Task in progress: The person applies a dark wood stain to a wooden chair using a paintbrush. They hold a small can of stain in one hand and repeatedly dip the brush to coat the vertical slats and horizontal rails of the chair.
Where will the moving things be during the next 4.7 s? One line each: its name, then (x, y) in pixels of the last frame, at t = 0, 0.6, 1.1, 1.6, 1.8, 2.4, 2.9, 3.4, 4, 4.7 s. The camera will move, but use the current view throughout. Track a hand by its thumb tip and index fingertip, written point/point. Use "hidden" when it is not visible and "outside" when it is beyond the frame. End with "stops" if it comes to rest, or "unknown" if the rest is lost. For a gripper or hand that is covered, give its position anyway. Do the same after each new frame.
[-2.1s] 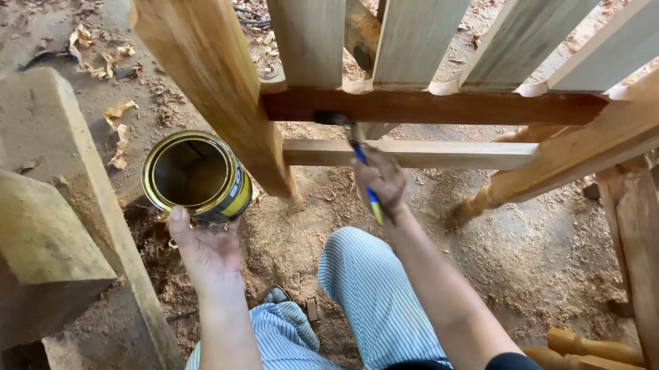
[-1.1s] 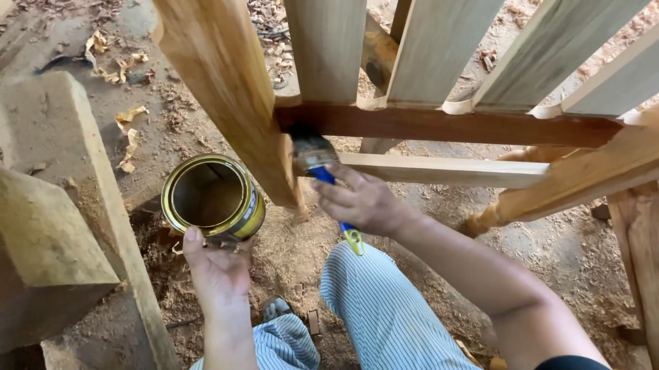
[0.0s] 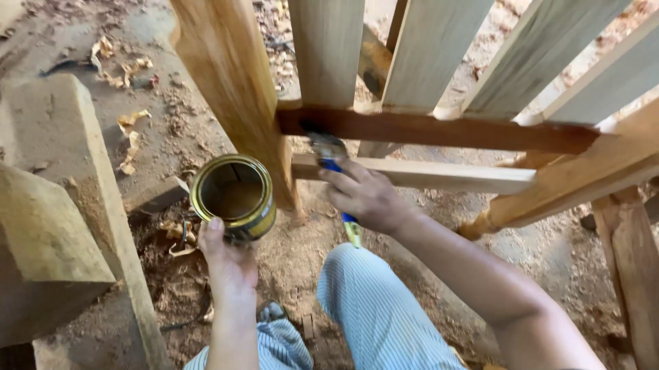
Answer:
small open can of wood stain: (234, 197) (244, 188) (253, 191) (303, 198) (320, 199) (331, 202) (338, 204) (344, 205) (341, 208) (345, 204)
blue-handled paintbrush: (332, 171) (398, 185) (352, 164) (598, 202) (609, 203) (605, 194) (612, 202) (575, 196) (610, 202) (563, 188)
left hand: (219, 224)/(208, 210) (224, 213)/(215, 204) (235, 217)/(222, 201) (286, 218)/(273, 198) (309, 215)/(289, 197) (318, 219)/(294, 198) (328, 223)/(303, 200) (333, 224)/(308, 202) (333, 225)/(305, 203) (332, 222)/(316, 201)
right hand: (332, 192)/(333, 193) (403, 207)/(393, 206) (342, 176)/(340, 172) (585, 203)/(587, 206) (586, 198)/(589, 201) (592, 198)/(600, 197) (587, 203)/(595, 204) (564, 199)/(568, 198) (581, 203)/(586, 206) (560, 195)/(563, 183)

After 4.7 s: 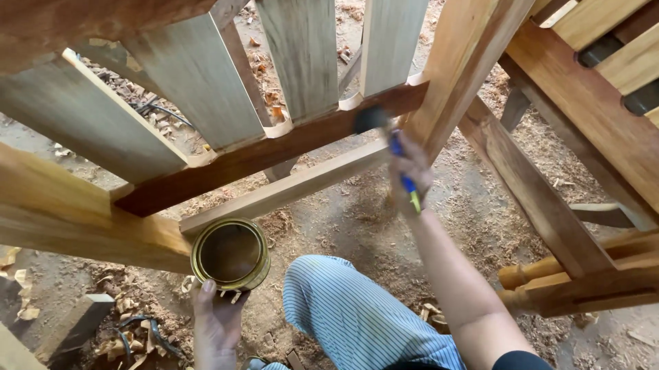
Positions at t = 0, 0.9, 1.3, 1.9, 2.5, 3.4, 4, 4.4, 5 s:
small open can of wood stain: (231, 256) (181, 291) (147, 317) (214, 272) (225, 266) (229, 260) (252, 244) (244, 248) (239, 252)
blue-handled paintbrush: (395, 148) (201, 233) (209, 223) (334, 202) (229, 263) (332, 190) (431, 119) (442, 62) (422, 62)
left hand: (215, 286)/(206, 265) (164, 331)/(156, 308) (131, 360)/(127, 330) (201, 299)/(179, 296) (233, 285)/(187, 279) (259, 269)/(209, 258) (243, 269)/(210, 261) (234, 275)/(201, 268) (229, 279)/(197, 274)
right hand: (396, 155)/(394, 143) (207, 251)/(192, 246) (208, 239)/(207, 242) (342, 206)/(342, 197) (235, 275)/(222, 268) (247, 274)/(247, 267) (413, 142)/(418, 146) (429, 76)/(433, 85) (418, 78)/(413, 85)

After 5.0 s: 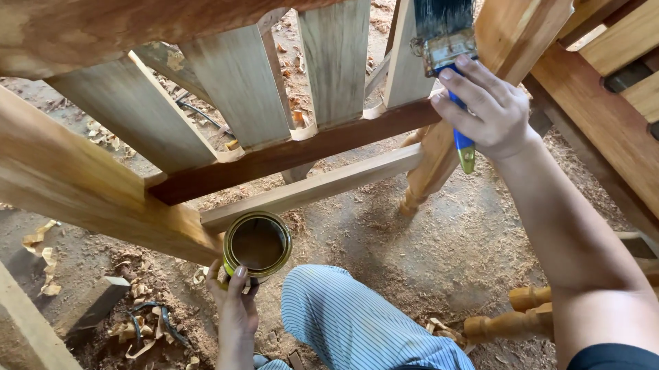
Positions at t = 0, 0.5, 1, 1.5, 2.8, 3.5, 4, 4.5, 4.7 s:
blue-handled paintbrush: (451, 78) (429, 85) (469, 68) (459, 70) (490, 54) (465, 134) (434, 102) (435, 112) (429, 114)
right hand: (446, 93)/(440, 99) (421, 100)/(417, 97) (454, 75)/(454, 81) (445, 79)/(444, 88) (467, 48)/(465, 49) (463, 143)/(460, 141) (425, 108)/(424, 99) (430, 121)/(427, 113) (427, 118)/(423, 115)

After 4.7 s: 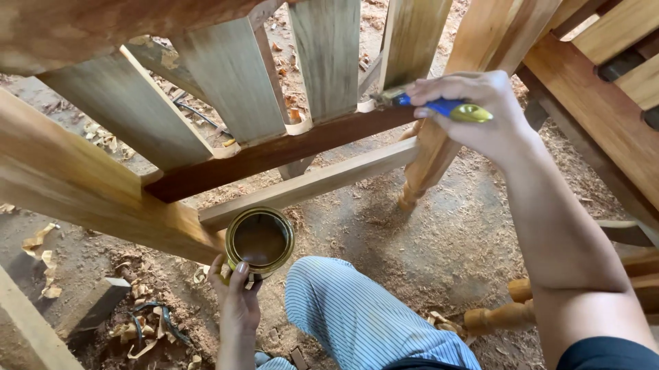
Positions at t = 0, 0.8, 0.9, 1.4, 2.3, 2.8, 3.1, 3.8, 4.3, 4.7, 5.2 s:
small open can of wood stain: (259, 243) (258, 242) (257, 241) (258, 240) (263, 236) (266, 238) (267, 235) (284, 237) (280, 241) (276, 245) (276, 234)
blue-handled paintbrush: (420, 103) (471, 60) (497, 19) (425, 128) (598, 33) (558, 55) (506, 108) (341, 211) (285, 234) (263, 237) (337, 191)
left hand: (245, 266)/(219, 256) (243, 266)/(219, 257) (243, 266)/(219, 257) (247, 264)/(219, 255) (250, 261)/(224, 252) (252, 260)/(227, 252) (253, 259)/(227, 250) (273, 258)/(241, 247) (273, 260)/(242, 250) (279, 257)/(241, 245) (260, 256)/(237, 249)
right hand: (418, 106)/(414, 103) (461, 51)/(465, 58) (487, 17)/(495, 16) (426, 127)/(427, 129) (581, 33)/(623, 40) (558, 43)/(574, 61) (498, 110)/(510, 123) (343, 211)/(349, 198) (279, 252)/(277, 237) (267, 250)/(255, 236) (340, 203)/(334, 198)

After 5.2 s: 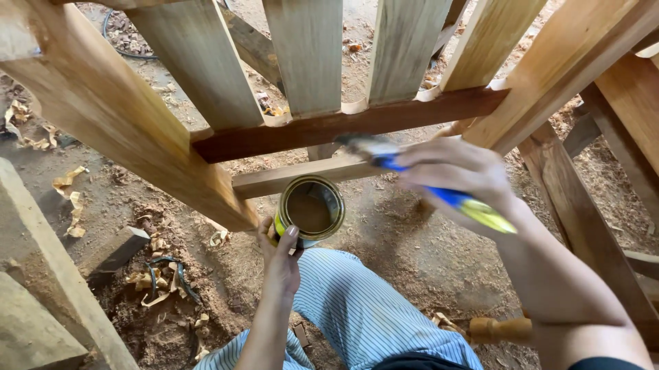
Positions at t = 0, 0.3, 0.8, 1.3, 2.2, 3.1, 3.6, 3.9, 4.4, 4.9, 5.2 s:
small open can of wood stain: (309, 211) (299, 211) (273, 225) (273, 224) (274, 221) (277, 227) stops
blue-handled paintbrush: (409, 173) (444, 103) (421, 84) (414, 80) (416, 83) (420, 119) (415, 93) (420, 87) (384, 90) (432, 95) (460, 19)
left hand: (293, 229)/(267, 219) (282, 232)/(258, 222) (259, 246)/(239, 236) (261, 246)/(238, 235) (261, 243)/(241, 232) (260, 247)/(243, 236) stops
right hand: (408, 186)/(406, 179) (428, 125)/(437, 130) (407, 102)/(407, 111) (394, 94)/(395, 97) (401, 104)/(401, 106) (409, 126)/(409, 117) (410, 97)/(408, 92) (408, 96)/(405, 94) (390, 88)/(386, 85) (427, 97)/(424, 90) (451, 20)/(456, 14)

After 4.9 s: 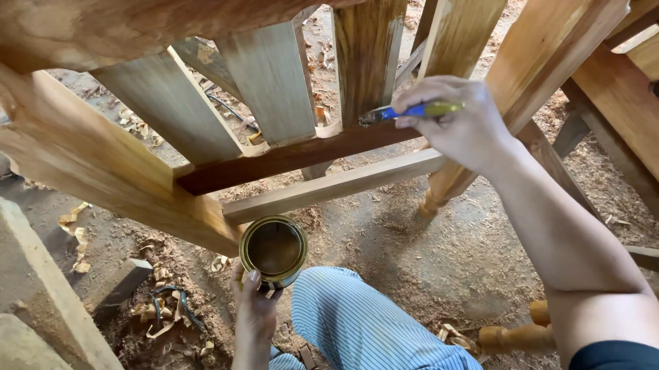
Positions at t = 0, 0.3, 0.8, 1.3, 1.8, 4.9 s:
small open can of wood stain: (273, 251) (270, 251) (269, 254) (252, 261) (247, 285) hidden
blue-handled paintbrush: (406, 113) (420, 43) (416, 129) (454, 89) (458, 93) (549, 89)
left hand: (259, 273)/(242, 262) (259, 273)/(241, 263) (258, 276)/(241, 261) (239, 285)/(228, 272) (228, 319)/(225, 290) unknown
right hand: (402, 115)/(398, 108) (411, 44)/(415, 39) (410, 144)/(411, 133) (434, 116)/(446, 113) (440, 113)/(448, 111) (535, 130)/(556, 98)

